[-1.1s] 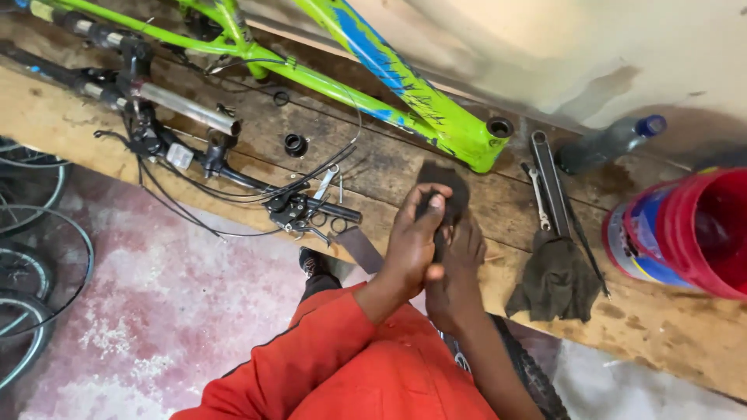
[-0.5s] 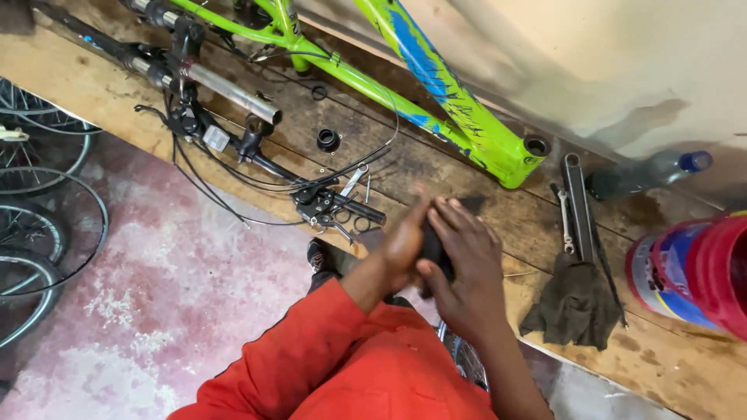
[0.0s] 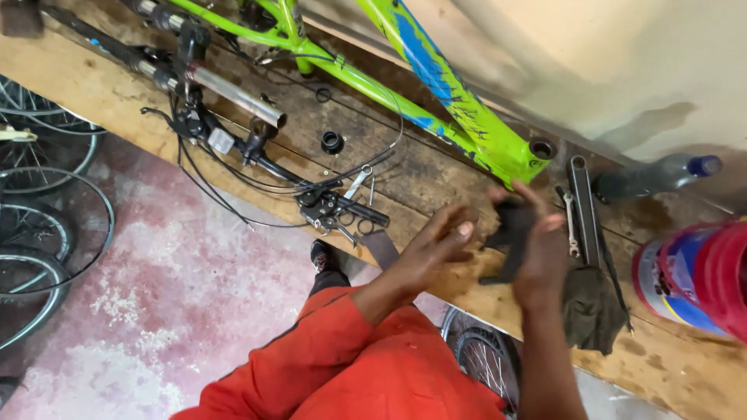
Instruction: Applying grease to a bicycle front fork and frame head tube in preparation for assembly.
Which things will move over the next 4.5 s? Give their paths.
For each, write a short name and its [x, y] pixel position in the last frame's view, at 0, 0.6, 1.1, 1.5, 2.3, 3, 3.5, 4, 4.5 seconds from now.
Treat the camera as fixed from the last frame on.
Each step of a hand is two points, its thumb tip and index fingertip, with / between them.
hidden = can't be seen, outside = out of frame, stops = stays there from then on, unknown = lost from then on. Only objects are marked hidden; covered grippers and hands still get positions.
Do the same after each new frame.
black rag: [511, 237] [418, 216] [402, 209] [448, 239] [470, 238] [448, 232] [503, 262] [458, 215] [438, 269]
left hand: [470, 229]/[476, 207] [415, 170]/[440, 207] [393, 162]/[417, 189] [445, 203]/[459, 208] [467, 200]/[461, 232] [434, 187]/[461, 217] [479, 259]/[482, 268] [426, 185]/[470, 190] [403, 178]/[432, 177]
right hand: [547, 211]/[503, 196] [483, 296]/[429, 238] [577, 298]/[457, 235] [552, 280]/[491, 187] [471, 262]/[478, 215] [437, 267]/[449, 222] [534, 231]/[513, 257] [464, 232]/[459, 205] [441, 262]/[442, 270]

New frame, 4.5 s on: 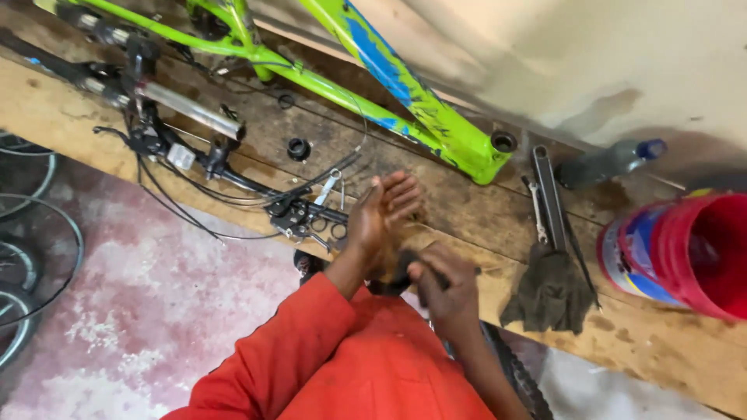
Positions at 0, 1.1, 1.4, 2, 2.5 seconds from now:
black rag: [414, 272] [500, 256] stops
left hand: [374, 184]/[403, 180] [210, 206]/[212, 199] [178, 175]/[179, 169] [151, 153]/[125, 144] [147, 111]/[85, 91]
right hand: [413, 266]/[416, 273] [258, 227]/[253, 199] [223, 210]/[227, 172] [216, 195]/[238, 186] [210, 189]/[236, 187]

